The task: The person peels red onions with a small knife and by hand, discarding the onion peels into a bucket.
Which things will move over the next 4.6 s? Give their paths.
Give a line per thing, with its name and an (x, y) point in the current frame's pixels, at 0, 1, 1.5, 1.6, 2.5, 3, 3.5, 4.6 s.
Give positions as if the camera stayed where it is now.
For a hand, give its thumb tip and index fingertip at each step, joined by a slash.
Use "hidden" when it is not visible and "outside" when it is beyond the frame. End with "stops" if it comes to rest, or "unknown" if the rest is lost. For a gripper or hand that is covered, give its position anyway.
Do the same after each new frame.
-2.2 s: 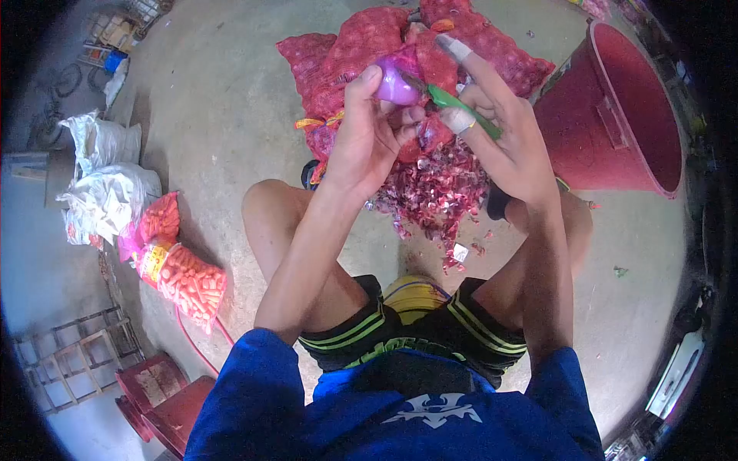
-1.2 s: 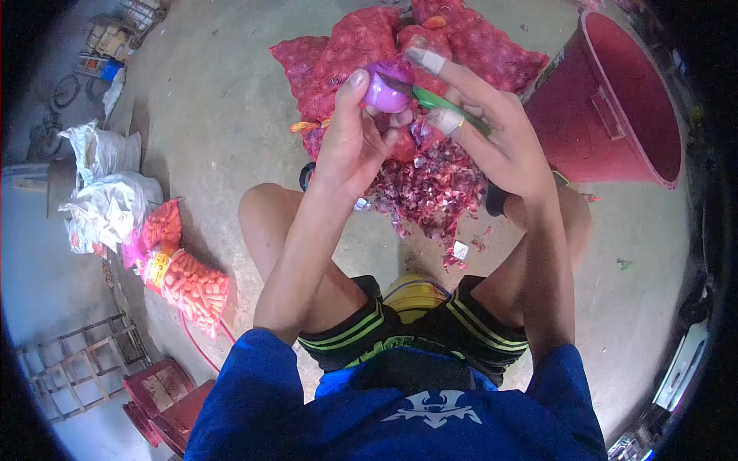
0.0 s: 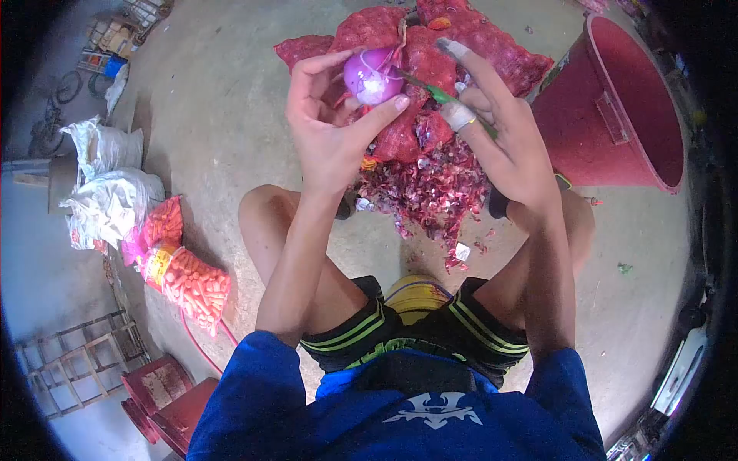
small green-handled knife: (438, 95) (454, 87) (438, 85) (451, 89) (516, 117) (519, 126) (524, 127) (450, 98)
red onion: (372, 77) (379, 77) (388, 91) (371, 83) hidden hidden hidden hidden
left hand: (404, 100)/(350, 53) (406, 100)/(353, 56) (406, 109)/(365, 74) (398, 103)/(344, 67) (509, 77)/(486, 36) (410, 150)/(407, 135) (418, 137)/(416, 136) (411, 97)/(383, 51)
right hand: (452, 113)/(450, 50) (466, 103)/(465, 55) (443, 108)/(447, 62) (458, 107)/(462, 86) (516, 125)/(532, 87) (523, 140)/(534, 100) (530, 138)/(535, 97) (466, 118)/(465, 57)

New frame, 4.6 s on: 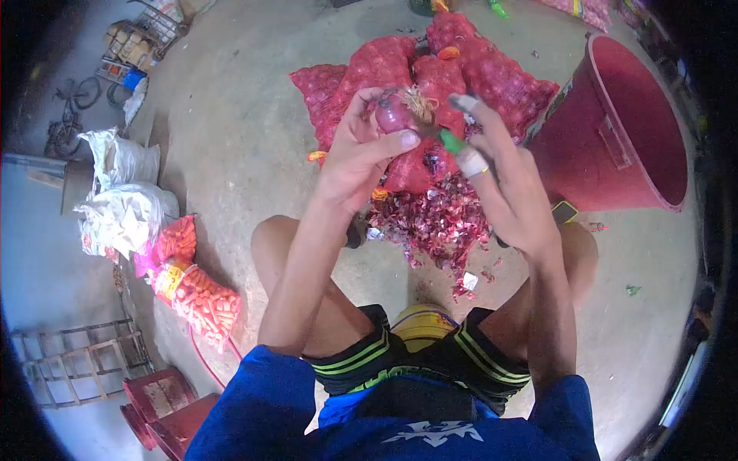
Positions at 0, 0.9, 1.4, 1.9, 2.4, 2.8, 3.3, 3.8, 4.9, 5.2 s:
small green-handled knife: (450, 141) (436, 138) (437, 135) (430, 139) (469, 121) (452, 123) (412, 145) (433, 122) (439, 117) (410, 135)
red onion: (399, 114) (392, 120) (395, 123) (392, 130) (382, 130) (371, 111) (375, 119) (383, 126) (377, 121) (373, 122)
left hand: (414, 139)/(389, 93) (419, 147)/(375, 94) (417, 144)/(378, 99) (398, 151)/(391, 110) (397, 166)/(384, 93) (391, 150)/(364, 86) (395, 143)/(355, 101) (410, 146)/(363, 104) (408, 141)/(356, 102) (406, 140)/(351, 103)
right hand: (465, 160)/(464, 99) (439, 155)/(446, 103) (442, 152)/(435, 95) (439, 160)/(417, 115) (480, 116)/(457, 87) (462, 130)/(455, 103) (418, 163)/(411, 105) (436, 134)/(419, 94) (441, 136)/(430, 102) (422, 151)/(408, 105)

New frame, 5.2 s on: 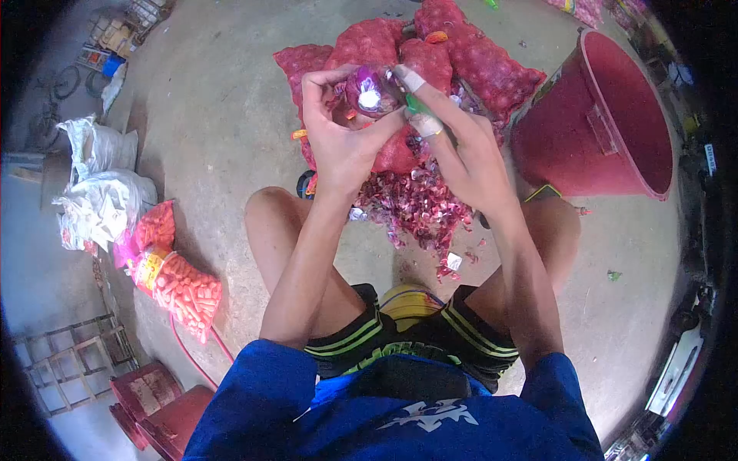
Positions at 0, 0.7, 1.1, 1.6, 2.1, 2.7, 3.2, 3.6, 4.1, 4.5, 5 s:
small green-handled knife: (413, 104) (469, 86) (424, 111) (422, 109) (446, 79) (423, 104) (420, 110) (446, 82) (418, 109) (414, 103) (457, 88)
left hand: (407, 110)/(352, 72) (398, 107)/(365, 53) (412, 111)/(372, 58) (412, 112)/(370, 60) (404, 115)/(369, 58) (408, 114)/(368, 58) (402, 114)/(366, 62) (412, 117)/(368, 65) (405, 113)/(367, 70) (412, 114)/(372, 74) (407, 118)/(376, 62)
right hand: (425, 121)/(412, 75) (472, 82)/(462, 55) (438, 125)/(425, 78) (429, 121)/(418, 74) (449, 95)/(441, 64) (432, 121)/(420, 72) (427, 125)/(419, 71) (442, 103)/(441, 62) (424, 127)/(425, 67) (424, 119)/(414, 72) (464, 85)/(447, 62)

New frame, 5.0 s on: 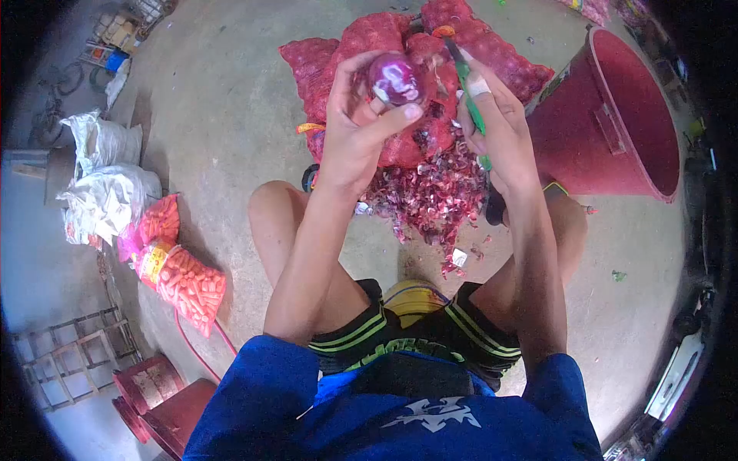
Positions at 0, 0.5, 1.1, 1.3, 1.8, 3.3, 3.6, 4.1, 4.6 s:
small green-handled knife: (466, 83) (438, 94) (441, 92) (445, 78) (438, 97) (441, 107) (455, 88) (523, 69) (534, 83)
red onion: (393, 81) (383, 71) (383, 85) (380, 82) (399, 96) (383, 79) (404, 75) (410, 84) (401, 84)
left hand: (414, 112)/(383, 55) (389, 89)/(365, 44) (393, 100)/(363, 53) (391, 103)/(364, 54) (399, 109)/(393, 72) (373, 84)/(373, 63) (382, 82)/(395, 60) (407, 95)/(406, 59) (412, 114)/(389, 52)
right hand: (473, 79)/(455, 56) (446, 113)/(451, 56) (447, 97)/(454, 67) (453, 88)/(457, 58) (444, 118)/(426, 74) (450, 133)/(450, 66) (461, 109)/(442, 69) (528, 80)/(525, 45) (535, 84)/(521, 47)

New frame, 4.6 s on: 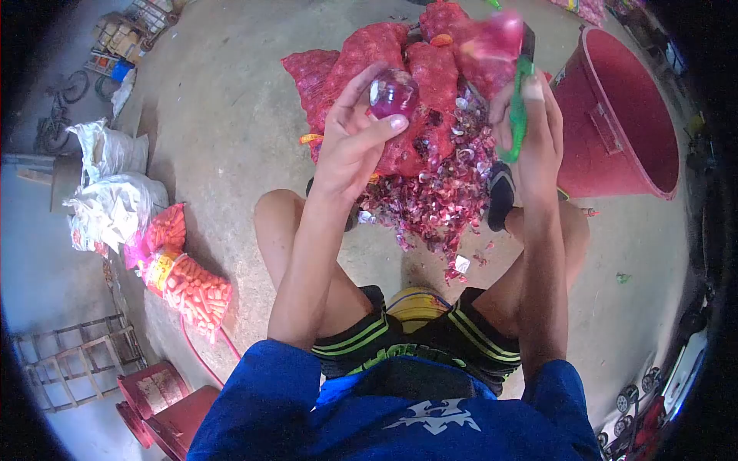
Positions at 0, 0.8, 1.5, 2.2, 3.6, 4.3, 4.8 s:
small green-handled knife: (521, 86) (438, 110) (423, 111) (438, 121) (438, 113) (449, 100) (514, 142)
red onion: (393, 95) (378, 80) (374, 81) (373, 93) (390, 91) (399, 96) (484, 177)
left hand: (403, 123)/(381, 64) (393, 108)/(356, 55) (370, 93)/(358, 63) (329, 81)/(375, 67) (354, 76)/(392, 84) (362, 78)/(397, 87) (469, 202)/(497, 149)
right hand: (521, 87)/(507, 52) (440, 148)/(438, 98) (443, 148)/(427, 99) (451, 124)/(430, 115) (441, 131)/(437, 92) (453, 107)/(438, 68) (460, 178)/(468, 175)

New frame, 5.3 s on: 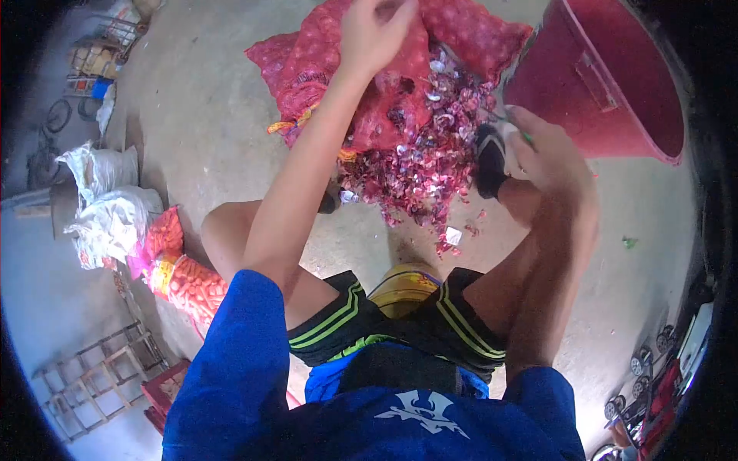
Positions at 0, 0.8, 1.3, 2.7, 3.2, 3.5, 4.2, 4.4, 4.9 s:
small green-handled knife: (525, 136) (496, 113) (498, 115) (393, 74) (336, 102) (328, 105) (335, 97) (354, 67) (365, 50)
red onion: hidden hidden hidden (318, 84) (290, 90) (289, 94) (293, 101) (301, 95) (291, 83)
left hand: (421, 8)/outside (381, 135)/(381, 131) (395, 115)/(392, 111) (275, 58)/(338, 67) (301, 105)/(289, 72) (306, 112)/(280, 73) (310, 120)/(279, 74) (329, 127)/(275, 62) (296, 108)/(268, 56)
right hand: (511, 126)/(512, 116) (500, 120)/(502, 100) (507, 127)/(505, 100) (402, 95)/(396, 57) (349, 123)/(350, 60) (345, 124)/(338, 56) (347, 114)/(330, 54) (367, 92)/(350, 43) (371, 71)/(358, 38)

